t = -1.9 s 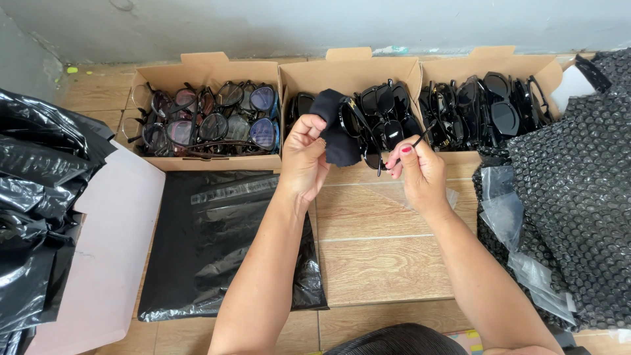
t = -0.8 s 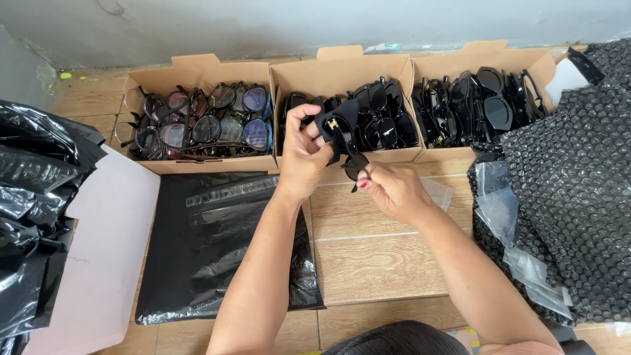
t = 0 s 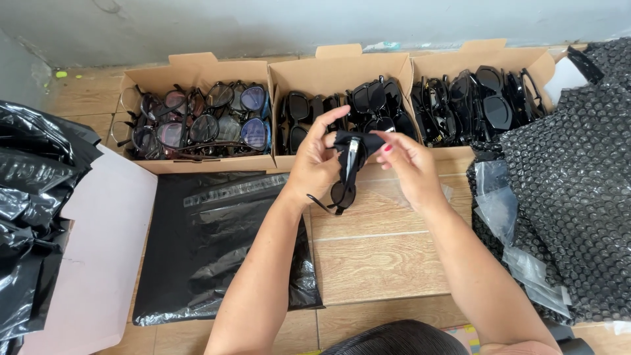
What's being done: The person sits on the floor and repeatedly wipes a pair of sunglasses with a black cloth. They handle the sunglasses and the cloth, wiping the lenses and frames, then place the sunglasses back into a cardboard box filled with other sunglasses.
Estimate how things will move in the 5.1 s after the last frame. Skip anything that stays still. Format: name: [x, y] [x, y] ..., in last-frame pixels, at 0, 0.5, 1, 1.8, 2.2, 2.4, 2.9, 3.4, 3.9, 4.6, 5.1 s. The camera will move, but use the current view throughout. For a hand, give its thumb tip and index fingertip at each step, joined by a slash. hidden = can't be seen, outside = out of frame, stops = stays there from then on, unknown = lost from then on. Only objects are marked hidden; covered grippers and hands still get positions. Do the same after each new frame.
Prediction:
black sunglasses: [348, 177] [357, 185] [363, 196] [340, 138] [335, 143] [362, 141] [392, 151] [364, 112] [376, 112] [343, 138] [346, 136]
black cleaning cloth: [359, 148] [361, 160] [361, 163] [329, 138] [316, 122] [334, 127] [378, 171] [368, 134] [380, 131] [360, 167] [384, 156]
left hand: [356, 154]/[347, 107] [359, 168]/[360, 131] [372, 166]/[376, 145] [341, 130]/[317, 122] [304, 117]/[303, 126] [325, 122]/[322, 126] [357, 172]/[357, 172] [351, 140]/[356, 146] [374, 157]/[378, 146] [343, 131]/[356, 131] [348, 130]/[356, 132]
right hand: [382, 147]/[376, 134] [372, 164]/[371, 158] [375, 168]/[367, 157] [378, 154]/[378, 144] [368, 163]/[372, 156] [404, 136]/[401, 128] [434, 116]/[432, 102] [424, 139]/[424, 121] [371, 155]/[380, 144] [363, 179]/[361, 172] [383, 165]/[385, 155]

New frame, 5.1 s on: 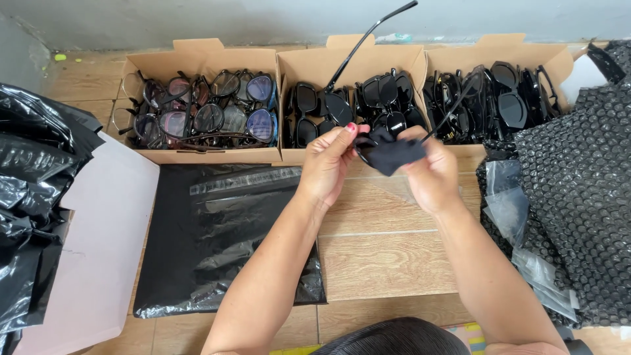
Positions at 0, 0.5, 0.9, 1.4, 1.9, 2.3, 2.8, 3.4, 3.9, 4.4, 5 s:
black sunglasses: [354, 131] [340, 128] [326, 119] [332, 120] [345, 128] [321, 119] [356, 141] [379, 176] [370, 168] [372, 171] [366, 170]
black cleaning cloth: [392, 153] [432, 131] [496, 100] [361, 167] [361, 182] [391, 165] [458, 119] [409, 141] [413, 149] [401, 142] [400, 143]
left hand: [356, 125]/[365, 128] [344, 124]/[351, 129] [330, 116]/[337, 121] [335, 120]/[340, 123] [345, 125]/[351, 129] [324, 115]/[333, 124] [366, 144]/[364, 156] [387, 176]/[378, 187] [377, 170]/[372, 180] [378, 174]/[375, 183] [372, 171]/[371, 182]
right hand: [392, 162]/[394, 152] [444, 125]/[426, 127] [496, 115]/[490, 114] [371, 170]/[359, 148] [363, 170]/[364, 160] [391, 147]/[393, 141] [489, 105]/[482, 102] [406, 138]/[401, 128] [409, 134]/[411, 124] [403, 138]/[409, 119] [396, 140]/[400, 132]

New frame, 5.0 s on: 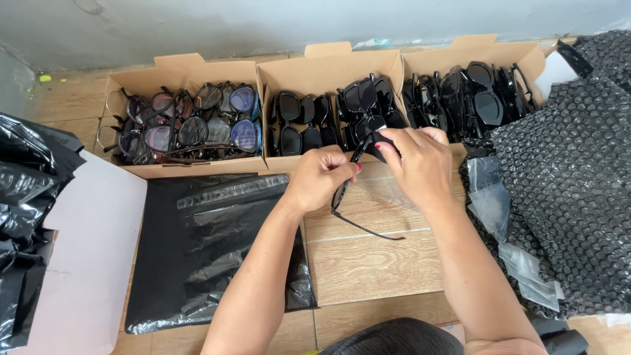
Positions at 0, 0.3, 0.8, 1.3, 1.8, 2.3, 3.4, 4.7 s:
black sunglasses: [350, 173] [334, 158] [307, 130] [314, 134] [308, 131] [286, 126] [350, 160] [352, 154]
black cleaning cloth: [383, 145] [387, 135] [391, 144] [348, 177] [352, 174] [381, 146] [393, 137] [369, 147]
left hand: [356, 173]/[356, 184] [342, 153]/[344, 166] [308, 127]/[315, 138] [319, 129]/[325, 143] [310, 127]/[318, 139] [288, 119]/[296, 133] [353, 158]/[349, 172] [349, 155]/[358, 159]
right hand: [378, 142]/[381, 133] [391, 133]/[392, 124] [388, 138]/[386, 141] [354, 167]/[354, 156] [347, 173]/[347, 164] [385, 141]/[384, 137] [389, 139]/[389, 125] [392, 171]/[360, 144]

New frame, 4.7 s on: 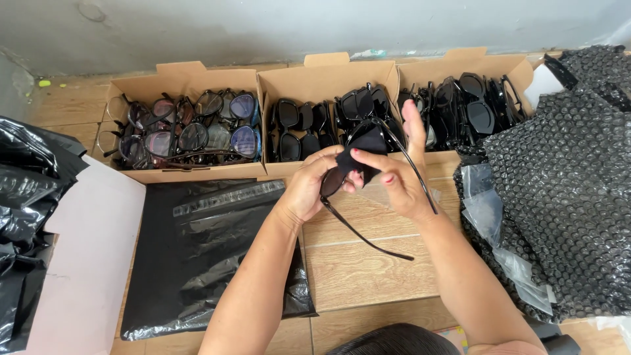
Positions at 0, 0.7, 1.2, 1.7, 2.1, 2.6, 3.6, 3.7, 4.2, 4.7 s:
black sunglasses: [348, 160] [350, 162] [345, 160] [346, 160] [342, 156] [345, 158] [411, 138] [409, 139] [395, 133] [390, 136]
black cleaning cloth: [365, 153] [365, 142] [362, 148] [351, 161] [332, 175] [339, 182] [434, 124] [432, 124] [422, 127] [362, 151]
left hand: [345, 161]/[354, 165] [349, 160]/[357, 172] [343, 160]/[356, 165] [329, 138]/[345, 164] [320, 133]/[346, 156] [317, 142]/[347, 135] [369, 174]/[369, 160] [365, 171]/[365, 155] [345, 151]/[358, 146] [343, 155]/[352, 161]
right hand: [387, 176]/[356, 150] [372, 171]/[358, 132] [364, 163]/[354, 144] [351, 172]/[336, 165] [333, 195]/[321, 180] [337, 181]/[327, 184] [455, 118]/[439, 131] [451, 119]/[437, 129] [453, 125]/[433, 131] [351, 185]/[350, 147]

